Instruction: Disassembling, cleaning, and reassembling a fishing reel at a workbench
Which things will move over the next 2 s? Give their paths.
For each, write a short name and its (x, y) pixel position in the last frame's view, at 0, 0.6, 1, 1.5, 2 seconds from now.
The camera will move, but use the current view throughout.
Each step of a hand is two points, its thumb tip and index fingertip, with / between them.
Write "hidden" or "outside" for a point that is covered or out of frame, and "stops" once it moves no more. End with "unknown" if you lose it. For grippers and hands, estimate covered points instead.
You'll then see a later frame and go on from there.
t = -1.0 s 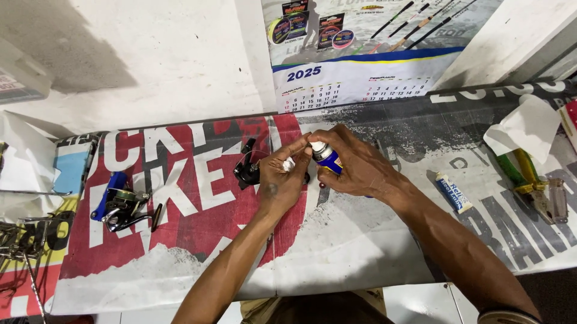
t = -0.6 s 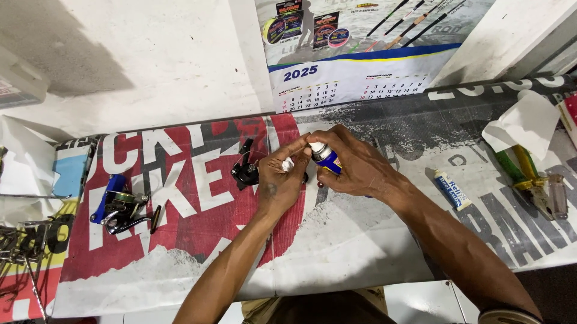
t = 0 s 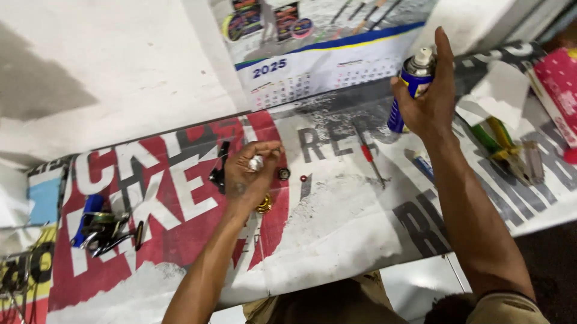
blue WD-40 spray can: (409, 92) (421, 100) stops
red-handled screwdriver: (369, 155) (369, 155) (364, 144) (336, 135) (313, 68)
small metal bearing: (280, 149) (287, 150) (269, 145) (277, 144) (258, 115)
small white tissue wad: (256, 163) (263, 158) (245, 158) (251, 161) (231, 141)
left hand: (277, 153)/(279, 145) (284, 152)/(291, 142) (269, 147)/(268, 135) (277, 149)/(278, 136) (265, 125)/(256, 104)
right hand: (394, 80)/(437, 35) (397, 105)/(458, 86) (357, 151)/(363, 142) (336, 141)/(333, 124) (287, 87)/(276, 83)

